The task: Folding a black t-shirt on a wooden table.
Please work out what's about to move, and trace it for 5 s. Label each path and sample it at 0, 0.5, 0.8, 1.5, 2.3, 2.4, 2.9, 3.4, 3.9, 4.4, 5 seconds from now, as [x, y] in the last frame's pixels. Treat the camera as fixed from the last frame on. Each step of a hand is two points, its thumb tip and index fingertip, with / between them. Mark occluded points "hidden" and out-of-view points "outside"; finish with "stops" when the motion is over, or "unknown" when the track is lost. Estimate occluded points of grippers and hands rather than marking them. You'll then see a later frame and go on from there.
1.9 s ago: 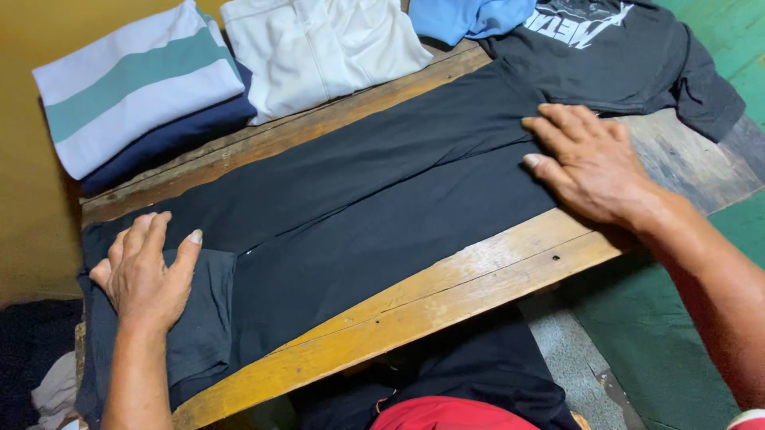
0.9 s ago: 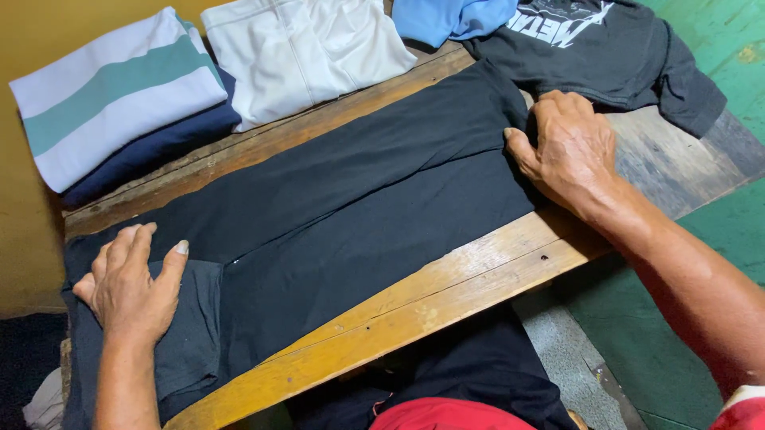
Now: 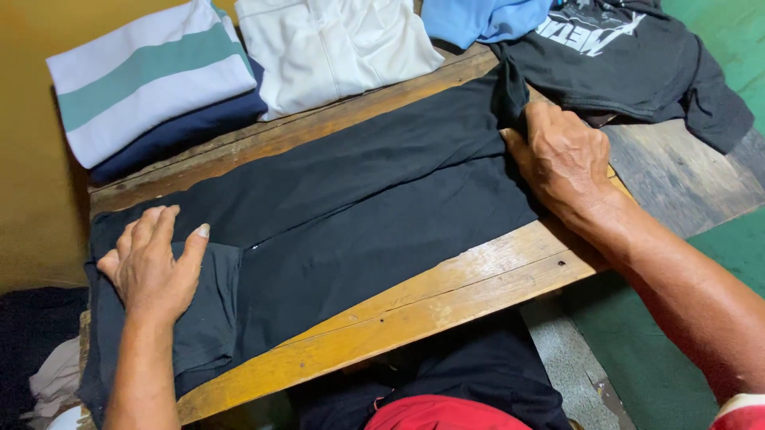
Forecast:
plain black t-shirt: [335, 217] [341, 216] [394, 206] [271, 253] [310, 240] [309, 242] [343, 233] [373, 256] [369, 260] [373, 248] [375, 242]
left hand: [202, 234]/[174, 212] [211, 222]/[181, 201] [179, 247]/[146, 222] [121, 313]/[128, 295] [137, 306]/[139, 289] [137, 307]/[138, 290] [148, 306]/[146, 291] [162, 310]/[158, 294] stops
right hand: [514, 132]/[532, 95] [536, 96]/[559, 77] [600, 87]/[620, 77] [221, 138]/[219, 135] [297, 175]/[302, 140] [301, 176]/[311, 143] [404, 185]/[434, 182] [429, 260]/[475, 259] [363, 151]/[407, 155] [391, 122]/[407, 128] [404, 116]/[422, 122]

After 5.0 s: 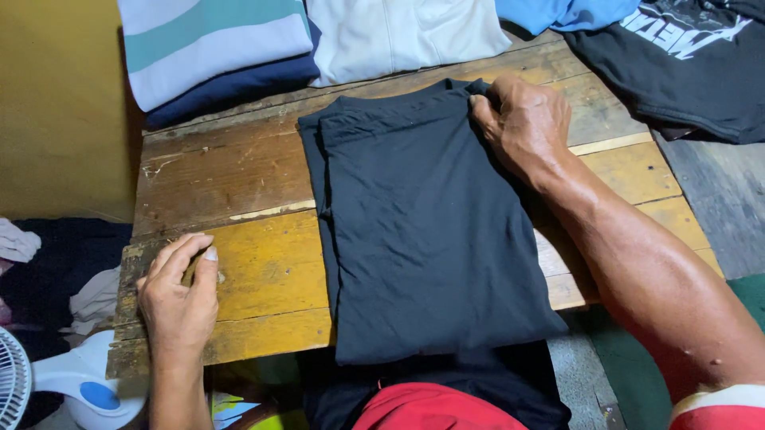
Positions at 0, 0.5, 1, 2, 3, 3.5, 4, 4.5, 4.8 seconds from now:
plain black t-shirt: [426, 225] [438, 210] [430, 199] stops
left hand: [210, 260]/[206, 241] [345, 330]/[335, 304] [372, 343]/[344, 325] [343, 329]/[329, 325] [474, 332]/[455, 293] [456, 318]/[459, 293] [412, 330]/[387, 293] stops
right hand: [479, 100]/[497, 108] [490, 87]/[515, 101] [434, 133]/[443, 96] [348, 177]/[341, 129] [361, 213]/[362, 164] [445, 251]/[441, 197] [446, 251]/[440, 198] [428, 229]/[432, 193] [356, 182]/[352, 138]

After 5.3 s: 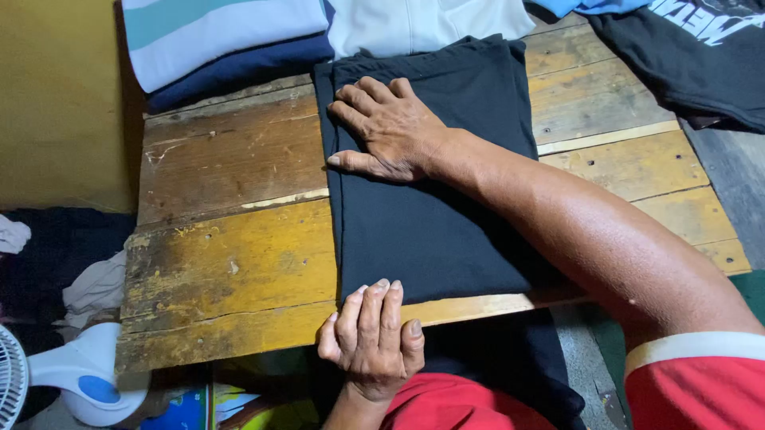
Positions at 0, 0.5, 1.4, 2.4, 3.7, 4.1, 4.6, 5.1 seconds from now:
left hand: [416, 321]/[394, 281] [415, 320]/[392, 285] [415, 326]/[392, 289] [380, 326]/[378, 311] [371, 149]/[344, 106] [367, 147]/[337, 114] [351, 149]/[338, 114] [353, 147]/[333, 114]
right hand: [334, 157]/[334, 106] [351, 246]/[338, 193] [354, 208]/[349, 154] [457, 127]/[458, 77] [426, 155]/[429, 108] [426, 153]/[430, 108] [366, 163]/[360, 131] [414, 110]/[429, 66]

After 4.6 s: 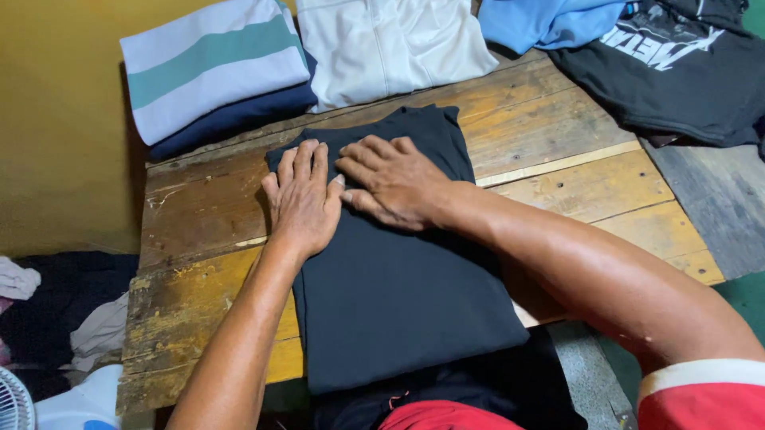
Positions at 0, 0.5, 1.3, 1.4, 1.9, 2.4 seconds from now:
right hand: [350, 191]/[344, 163] [391, 141]/[404, 101] [380, 157]/[375, 123] [378, 160]/[370, 123] [395, 127]/[415, 105] [353, 212]/[351, 173]

